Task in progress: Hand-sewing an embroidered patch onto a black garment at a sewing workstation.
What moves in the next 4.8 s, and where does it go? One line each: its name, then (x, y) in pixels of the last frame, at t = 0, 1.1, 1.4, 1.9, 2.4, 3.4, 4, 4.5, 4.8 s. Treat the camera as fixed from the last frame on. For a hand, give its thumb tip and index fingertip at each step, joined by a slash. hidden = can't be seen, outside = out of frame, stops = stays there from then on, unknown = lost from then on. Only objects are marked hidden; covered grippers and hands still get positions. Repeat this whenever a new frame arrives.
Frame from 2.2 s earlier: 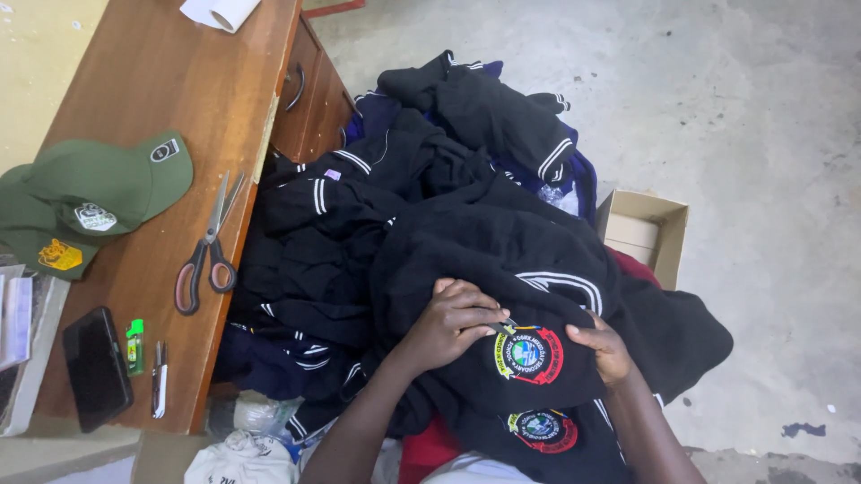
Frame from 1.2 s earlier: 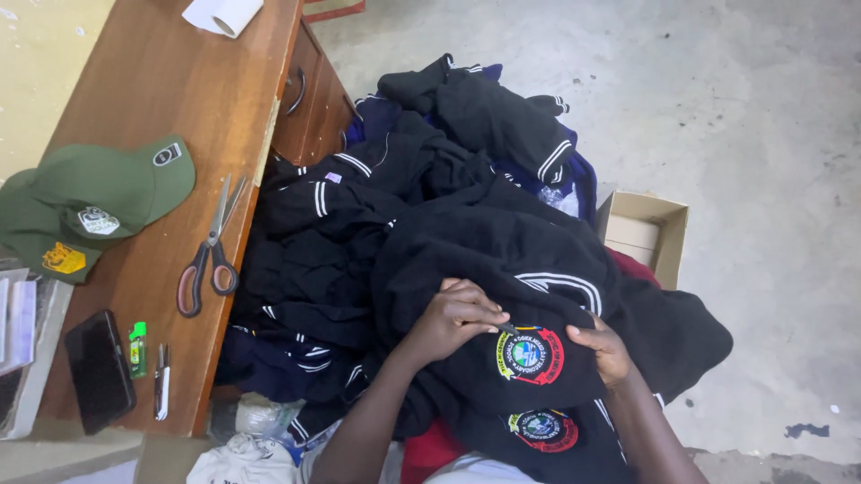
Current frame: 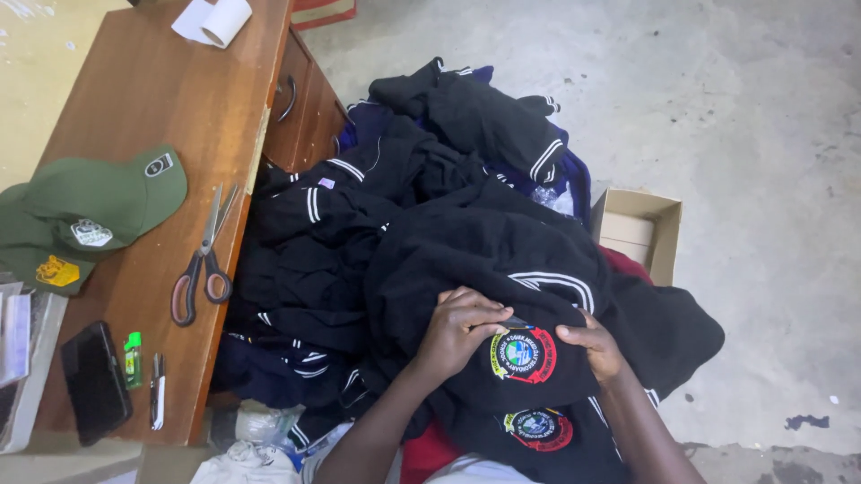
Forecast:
purple-handled thread snips: (509, 321) (500, 373) (500, 380) (496, 379) (499, 379) (502, 377) (493, 373) (497, 369) (490, 361)
left hand: (506, 330)/(509, 313) (514, 376)/(507, 351) (515, 382)/(509, 357) (514, 379)/(507, 355) (516, 378)/(510, 354) (519, 377)/(510, 352) (511, 368)/(506, 348) (514, 367)/(513, 350) (507, 357)/(504, 343)
right hand: (549, 330)/(552, 315) (567, 336)/(545, 314) (557, 316)/(545, 307) (557, 316)/(544, 309) (556, 316)/(541, 308) (555, 320)/(546, 306) (561, 335)/(555, 313) (562, 335)/(556, 315) (566, 368)/(520, 333)

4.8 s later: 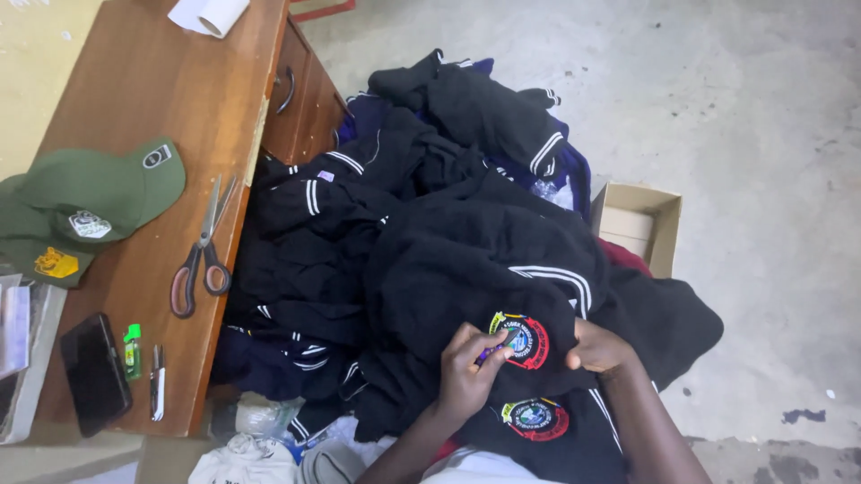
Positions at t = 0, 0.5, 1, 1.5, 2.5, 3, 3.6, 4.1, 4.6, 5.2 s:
purple-handled thread snips: (490, 352) (487, 366) (489, 367) (489, 361) (494, 360) (495, 363) (490, 361) (485, 377) (485, 376) (494, 372)
left hand: (507, 348)/(504, 334) (497, 374)/(501, 353) (490, 371)/(495, 356) (494, 368)/(499, 349) (496, 365)/(497, 349) (494, 367)/(495, 354) (496, 364)/(501, 355) (496, 380)/(493, 349) (500, 376)/(497, 348) (500, 375)/(501, 349)
right hand: (565, 359)/(520, 325) (546, 335)/(529, 326) (549, 329)/(530, 326) (553, 323)/(531, 330) stops

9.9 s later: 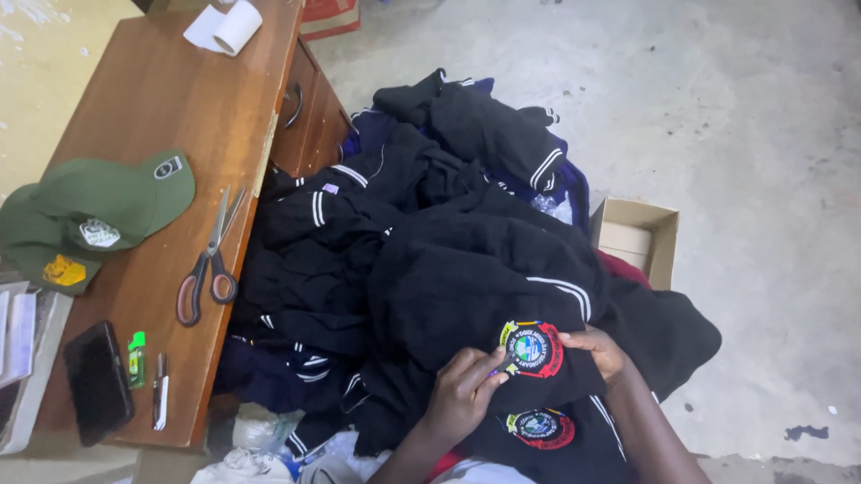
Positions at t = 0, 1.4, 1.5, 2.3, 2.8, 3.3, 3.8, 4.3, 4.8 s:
purple-handled thread snips: (498, 368) (490, 329) (491, 329) (497, 326) (496, 328) (482, 332) (486, 395) (489, 358) (491, 325)
left hand: (502, 370)/(504, 351) (493, 344)/(510, 327) (499, 348)/(514, 333) (505, 334)/(518, 327) (502, 336)/(512, 324) (493, 345)/(500, 327) (509, 408)/(518, 381) (461, 307)/(461, 282) (501, 318)/(497, 283)
right hand: (561, 335)/(538, 335) (564, 344)/(538, 322) (564, 341)/(540, 323) (564, 342)/(541, 326) (566, 341)/(539, 326) (567, 337)/(543, 327) (564, 332)/(540, 322) (571, 304)/(533, 316) (565, 306)/(533, 312)

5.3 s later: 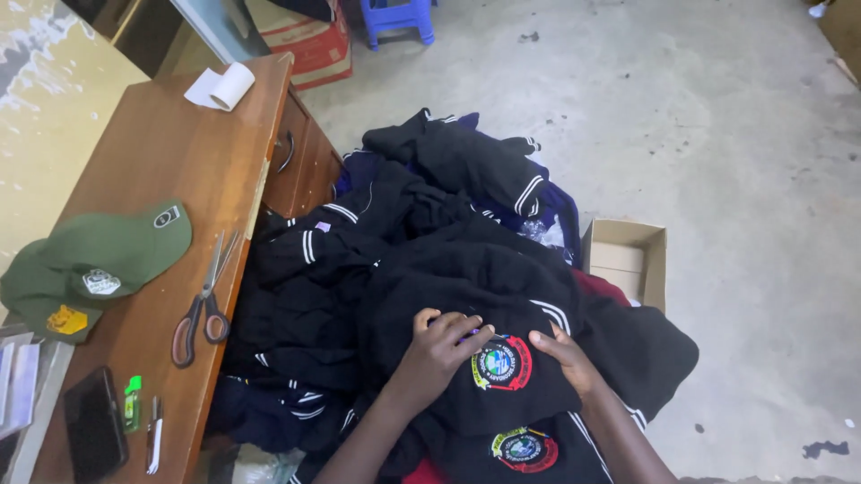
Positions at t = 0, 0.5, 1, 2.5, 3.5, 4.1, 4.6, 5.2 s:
purple-handled thread snips: (476, 332) (481, 332) (477, 333) (484, 337) (493, 333) hidden hidden (396, 316)
black sweater with embroidered crest: (471, 320) (472, 314) (470, 310) (467, 309) (468, 310) (465, 323) (513, 351) (500, 368)
left hand: (475, 345)/(493, 331) (480, 347)/(496, 334) (482, 346)/(494, 334) (486, 345)/(496, 334) (488, 338)/(496, 323) (478, 395)/(514, 402) (435, 374)/(457, 360) (396, 306)/(400, 290)
right hand: (535, 332)/(548, 321) (531, 331)/(520, 323) (529, 329)/(521, 321) (523, 336)/(517, 323) (524, 338)/(520, 328) (545, 334)/(543, 324) (625, 410)/(634, 365) (477, 354)/(472, 302)

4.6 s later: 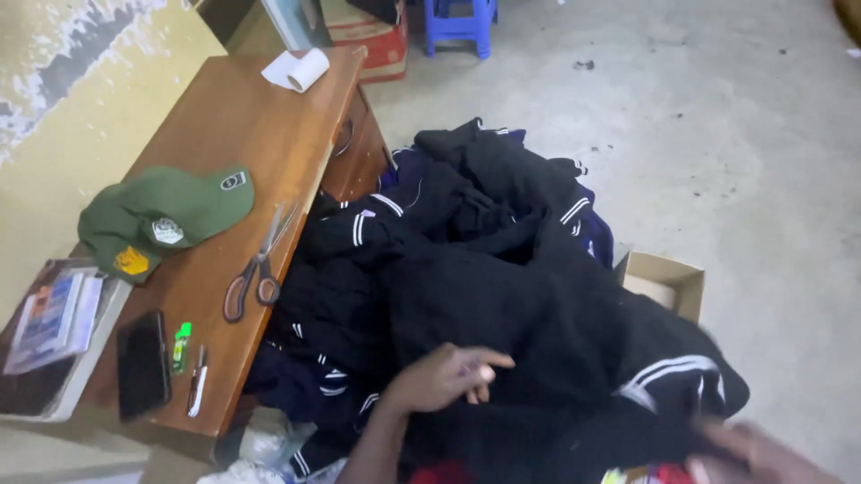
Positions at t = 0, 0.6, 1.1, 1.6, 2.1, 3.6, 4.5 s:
purple-handled thread snips: hidden (441, 307) (373, 272) (460, 301) (522, 444) (521, 370) hidden
black sweater with embroidered crest: (558, 356) (559, 365) (692, 355) stops
black sweater with embroidered crest: (344, 280) (344, 280) (344, 280) (413, 282) (470, 330) (508, 351) (511, 350)
left hand: (488, 362)/(508, 354) (444, 296)/(447, 282) (382, 265)/(373, 252) (479, 328)/(488, 319) (554, 455)/(573, 458) (552, 374)/(529, 378) (456, 397)/(451, 399)
right hand: (669, 431)/(680, 390) (525, 352)/(529, 301) (490, 389)/(473, 347) (516, 287)/(512, 287) (569, 332)/(561, 295) (605, 335)/(632, 352) (594, 332)/(566, 324)

